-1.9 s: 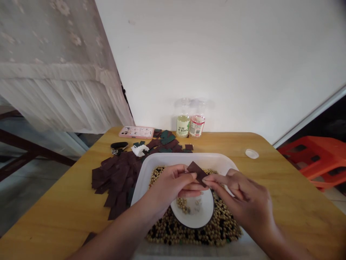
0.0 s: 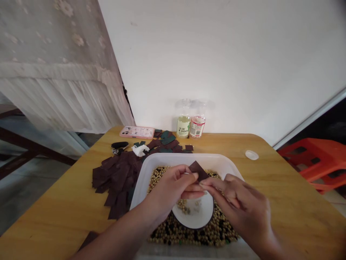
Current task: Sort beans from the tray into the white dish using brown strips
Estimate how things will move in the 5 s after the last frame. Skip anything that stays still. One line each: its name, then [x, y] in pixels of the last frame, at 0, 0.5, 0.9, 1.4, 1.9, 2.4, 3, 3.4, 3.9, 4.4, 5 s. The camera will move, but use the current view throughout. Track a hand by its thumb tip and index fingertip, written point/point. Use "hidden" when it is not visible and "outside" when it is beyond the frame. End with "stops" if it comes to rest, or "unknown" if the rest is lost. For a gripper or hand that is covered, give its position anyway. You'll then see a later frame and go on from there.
brown rectangular strip: [199, 173] [201, 175] [200, 172] [201, 176] [203, 182] [202, 179] [198, 172] [198, 174] [198, 174] [198, 173] [200, 178]
right hand: [213, 184]/[237, 209] [214, 183]/[236, 207] [213, 183]/[237, 207] [215, 179]/[239, 203] [215, 180]/[242, 204] [215, 181]/[243, 205] [215, 179]/[240, 200] [211, 182]/[230, 189] [211, 182]/[232, 194] [210, 184]/[235, 201] [212, 182]/[240, 202]

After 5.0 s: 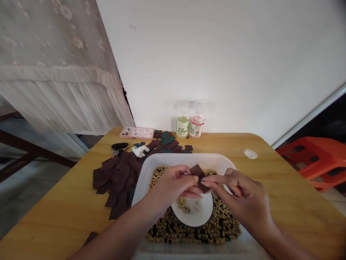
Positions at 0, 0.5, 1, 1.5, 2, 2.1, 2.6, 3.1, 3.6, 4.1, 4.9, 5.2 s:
brown rectangular strip: [200, 178] [195, 170] [200, 179] [202, 177] stops
left hand: [204, 177]/[200, 180] [199, 171]/[195, 175] [202, 180]/[203, 182] [205, 177]/[209, 183] [205, 176]/[203, 189] [206, 176]/[203, 189] [204, 174]/[203, 188] [206, 174]/[203, 188] stops
right hand: [211, 181]/[238, 201] [213, 180]/[244, 200] [212, 181]/[245, 200] [211, 185]/[242, 207] [210, 184]/[240, 203] [210, 184]/[239, 203] [211, 182]/[238, 200] [213, 182]/[242, 204] [214, 182]/[241, 205] [215, 180]/[243, 201] [217, 176]/[247, 198] [217, 174]/[246, 197]

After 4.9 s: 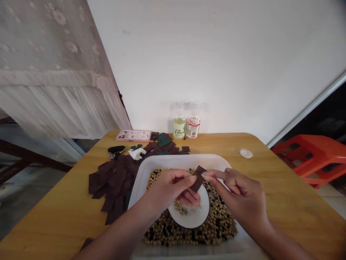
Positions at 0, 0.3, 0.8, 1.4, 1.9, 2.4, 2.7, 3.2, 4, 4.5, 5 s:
brown rectangular strip: [198, 178] [198, 179] [200, 183] [199, 179] [200, 181] [204, 189] [205, 194] [196, 179] [196, 174] [197, 178] [198, 181]
left hand: [201, 176]/[198, 190] [201, 177]/[199, 191] [202, 179]/[200, 193] [202, 179]/[199, 192] [202, 178]/[199, 192] [205, 185]/[201, 199] [207, 191]/[204, 199] [197, 172]/[194, 175] [197, 181]/[195, 180] [197, 185]/[195, 184] [196, 183]/[197, 182]
right hand: [211, 177]/[240, 198] [211, 175]/[240, 196] [212, 175]/[239, 196] [212, 174]/[239, 194] [212, 174]/[240, 195] [212, 172]/[239, 191] [212, 168]/[238, 180] [204, 177]/[231, 185] [207, 178]/[229, 192] [203, 181]/[219, 184] [203, 183]/[218, 188]

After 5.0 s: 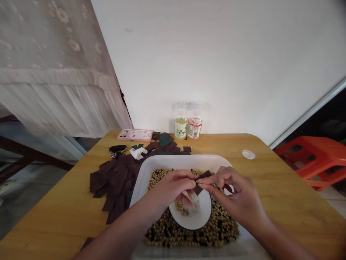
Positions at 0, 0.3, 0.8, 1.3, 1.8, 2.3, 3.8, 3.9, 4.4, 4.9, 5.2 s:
brown rectangular strip: [200, 182] [201, 179] [203, 183] [203, 189] [204, 188] [203, 186] [201, 179] stops
left hand: [198, 184]/[199, 183] [202, 183]/[202, 181] [203, 186]/[202, 184] [205, 189]/[205, 188] [204, 190]/[205, 189] [202, 187]/[203, 186] [198, 180]/[200, 182] [199, 181]/[202, 182] [200, 181]/[199, 182] [199, 181]/[202, 183] [201, 181]/[203, 184]
right hand: [206, 184]/[221, 190] [208, 182]/[224, 186] [209, 184]/[228, 190] [210, 181]/[233, 192] [210, 180]/[230, 190] [210, 180]/[226, 189] [211, 181]/[223, 186] [212, 179]/[225, 185] [212, 180]/[231, 195] [211, 178]/[227, 181] [210, 180]/[223, 177]

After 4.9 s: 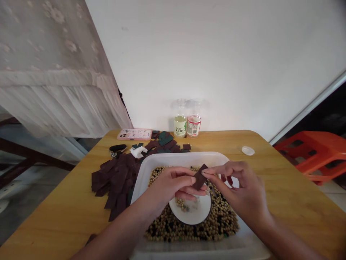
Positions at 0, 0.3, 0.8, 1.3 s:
brown rectangular strip: [200, 177] [200, 177] [199, 172] [196, 167]
left hand: [198, 177]/[201, 179] [200, 178]/[202, 180] [197, 174]/[198, 175] [193, 169]/[195, 169]
right hand: [210, 174]/[225, 177] [208, 177]/[221, 173] [224, 154]/[229, 161] [221, 156]/[226, 163]

